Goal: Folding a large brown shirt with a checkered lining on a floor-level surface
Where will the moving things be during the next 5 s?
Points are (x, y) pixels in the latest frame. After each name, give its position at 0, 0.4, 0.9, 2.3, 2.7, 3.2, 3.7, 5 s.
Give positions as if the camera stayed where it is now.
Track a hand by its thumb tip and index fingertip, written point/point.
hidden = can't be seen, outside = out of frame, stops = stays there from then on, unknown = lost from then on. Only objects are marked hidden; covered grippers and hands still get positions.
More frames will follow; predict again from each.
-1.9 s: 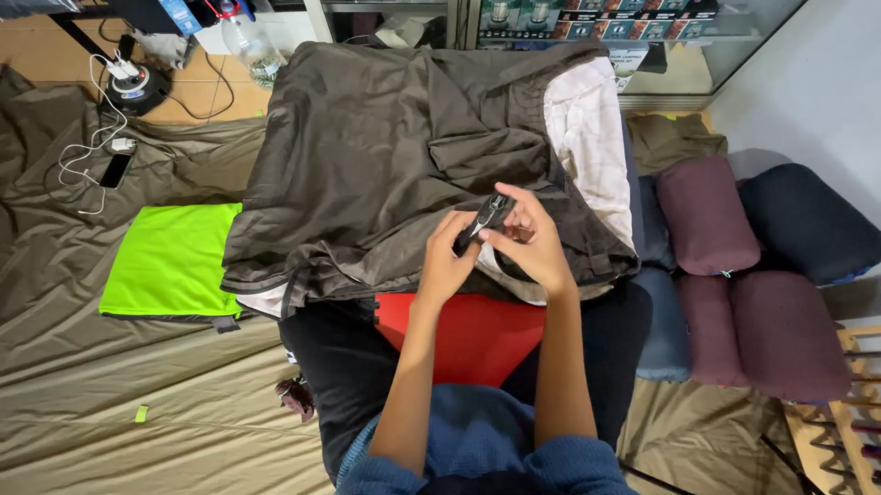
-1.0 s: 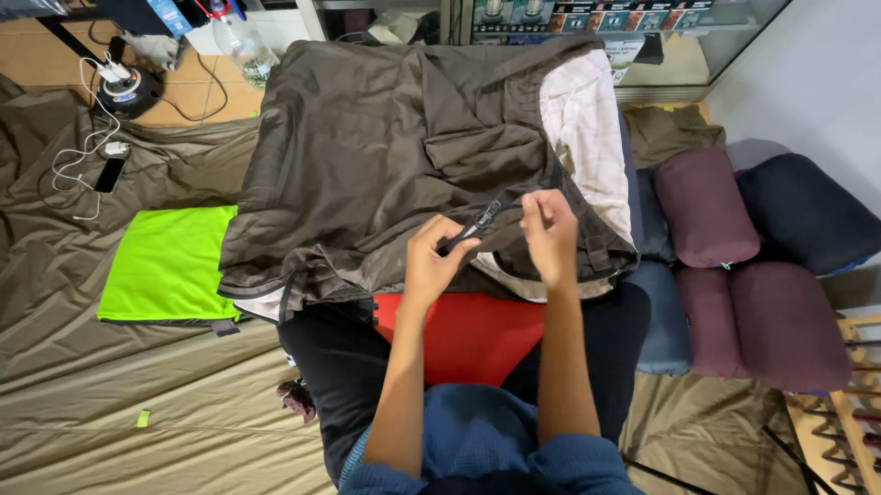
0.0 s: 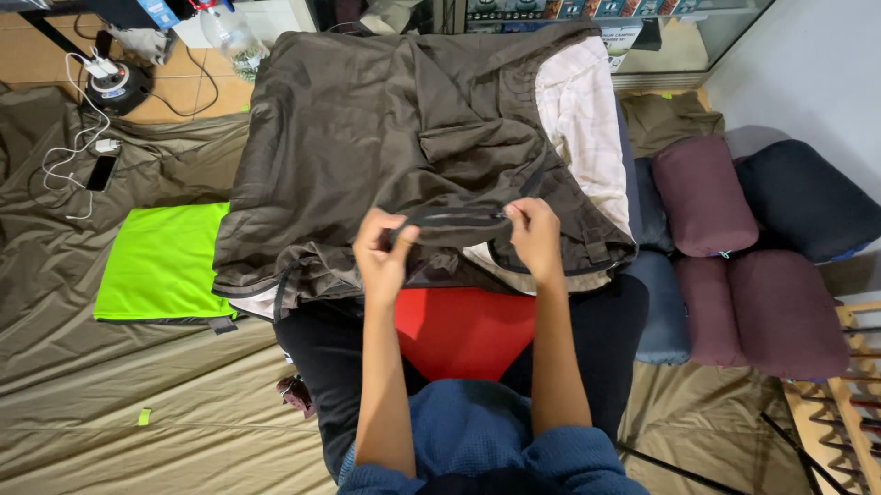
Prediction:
left hand: (416, 225)/(404, 226) (395, 224)/(395, 205) (437, 225)/(436, 221) (453, 235)/(436, 208) (434, 226)/(435, 226) (377, 222)/(375, 221) (335, 227)/(332, 229) (273, 272)/(256, 257)
right hand: (511, 203)/(510, 210) (481, 222)/(478, 228) (478, 213)/(475, 218) (470, 213)/(463, 218) (472, 213)/(467, 218) (504, 202)/(500, 206) (548, 204)/(545, 208) (517, 243)/(516, 242)

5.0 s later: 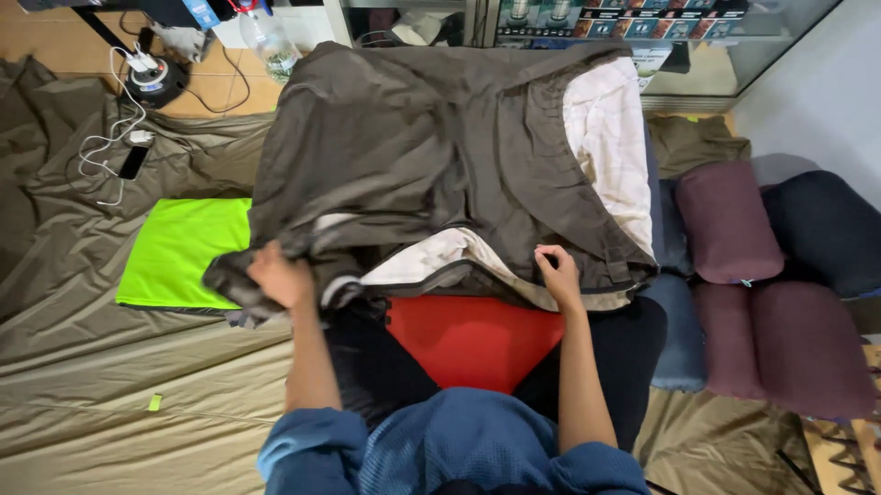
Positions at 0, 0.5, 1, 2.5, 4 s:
large brown cloth with checkered lining: (449, 176) (456, 172) (465, 170) (470, 181) (474, 186)
left hand: (293, 265)/(279, 249) (265, 284)/(243, 276) (407, 286)/(401, 253) (294, 307)/(301, 308) (533, 249)/(543, 236)
right hand: (535, 253)/(535, 251) (532, 254)/(532, 254) (527, 258)/(527, 254) (676, 298)/(671, 299) (649, 229)/(668, 222)

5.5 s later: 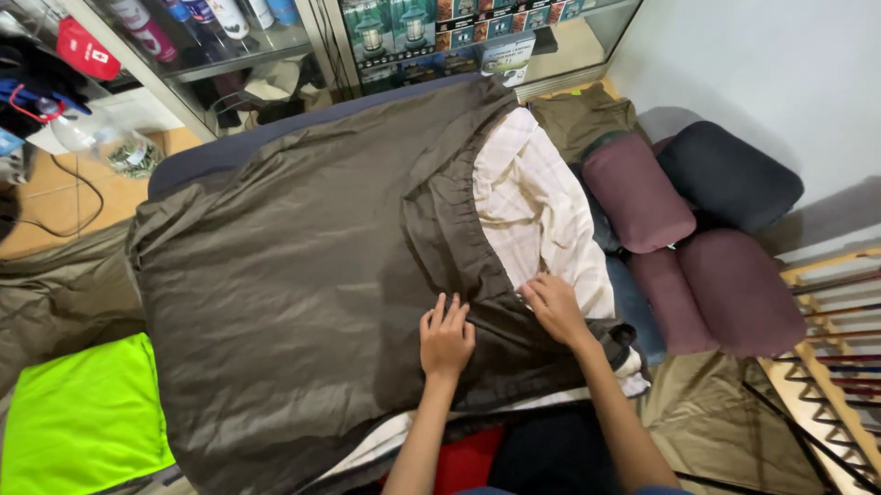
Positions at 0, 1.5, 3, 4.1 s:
large brown cloth with checkered lining: (374, 275) (374, 292) (391, 290) (384, 292)
left hand: (462, 320)/(467, 305) (453, 350)/(451, 327) (323, 406)/(323, 377) (162, 475)/(136, 455)
right hand: (521, 287)/(520, 294) (584, 306)/(582, 295) (644, 258)/(639, 244) (599, 236)/(601, 217)

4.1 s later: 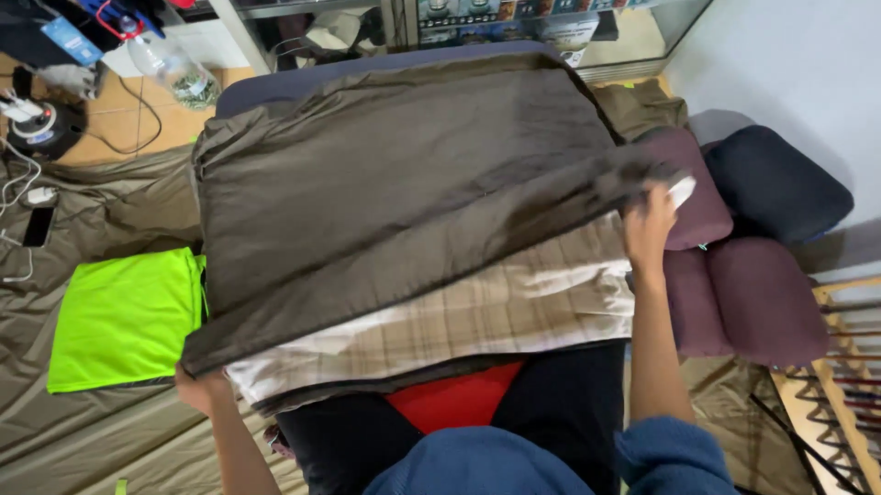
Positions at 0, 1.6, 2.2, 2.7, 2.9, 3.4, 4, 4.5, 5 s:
large brown cloth with checkered lining: (420, 227) (402, 210) (404, 209) (419, 173) (422, 168) (408, 192) (410, 196) (408, 189) outside
left hand: (198, 360)/(177, 338) (244, 243)/(227, 211) (194, 219)/(194, 204) unknown
right hand: (635, 204)/(640, 185) (598, 152)/(615, 123) (600, 171)/(599, 158) outside (561, 69)/(570, 44) (557, 185)/(560, 165) (614, 259)/(635, 265) (643, 240)/(635, 236) outside

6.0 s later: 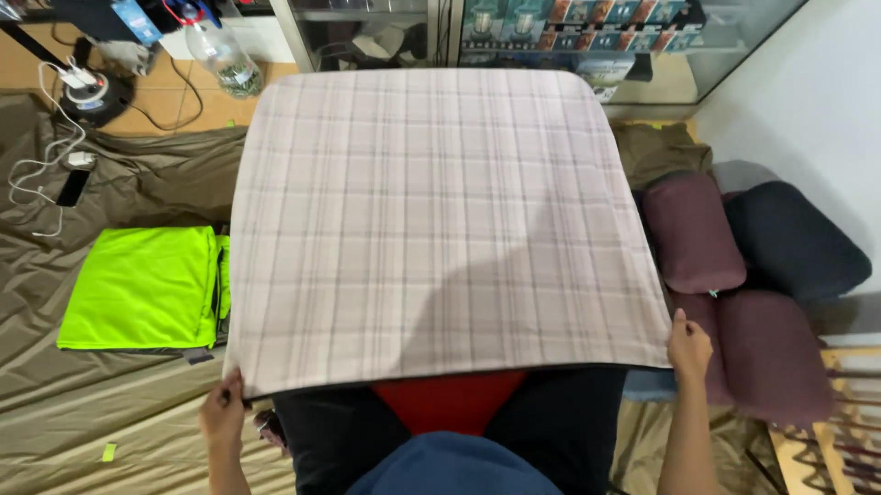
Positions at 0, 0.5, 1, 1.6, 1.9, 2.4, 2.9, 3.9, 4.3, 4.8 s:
left hand: (238, 377)/(236, 373) (358, 302)/(341, 291) (354, 303)/(352, 281) (418, 298)/(416, 276) (347, 286)/(339, 263) (275, 277)/(248, 261) (235, 259)/(234, 269) (209, 279)/(217, 282) (184, 346)/(193, 355) (249, 376)/(256, 380)
right hand: (677, 307)/(676, 323) (560, 289)/(574, 275) (493, 299)/(493, 279) (468, 290)/(472, 273) (500, 280)/(501, 257) (607, 268)/(628, 250) (630, 240)/(639, 253) (647, 259)/(650, 267) (702, 302)/(696, 317) (650, 356)/(648, 352)

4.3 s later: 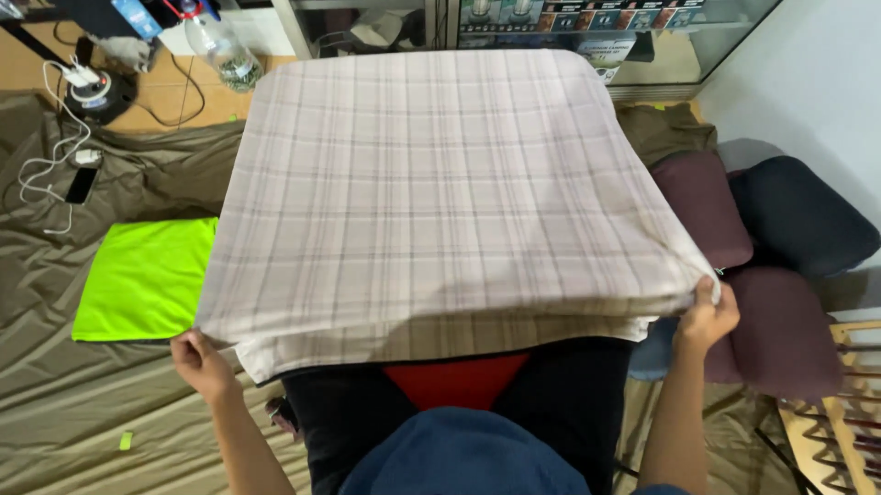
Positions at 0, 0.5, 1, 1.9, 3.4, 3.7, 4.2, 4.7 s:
large brown cloth with checkered lining: (440, 206) (441, 211) (440, 200) (440, 200) (445, 220) stops
left hand: (193, 332)/(202, 341) (258, 362)/(264, 367) (408, 270)/(396, 251) (355, 277)/(351, 258) (243, 242)/(237, 250) (223, 236)/(222, 241) (186, 253)/(190, 251) (236, 322)/(232, 343)
right hand: (707, 278)/(701, 293) (656, 335)/(654, 332) (545, 268)/(563, 253) (462, 245)/(461, 239) (640, 208)/(643, 213) (656, 192)/(654, 198) (710, 220)/(704, 238) (746, 282)/(726, 303)

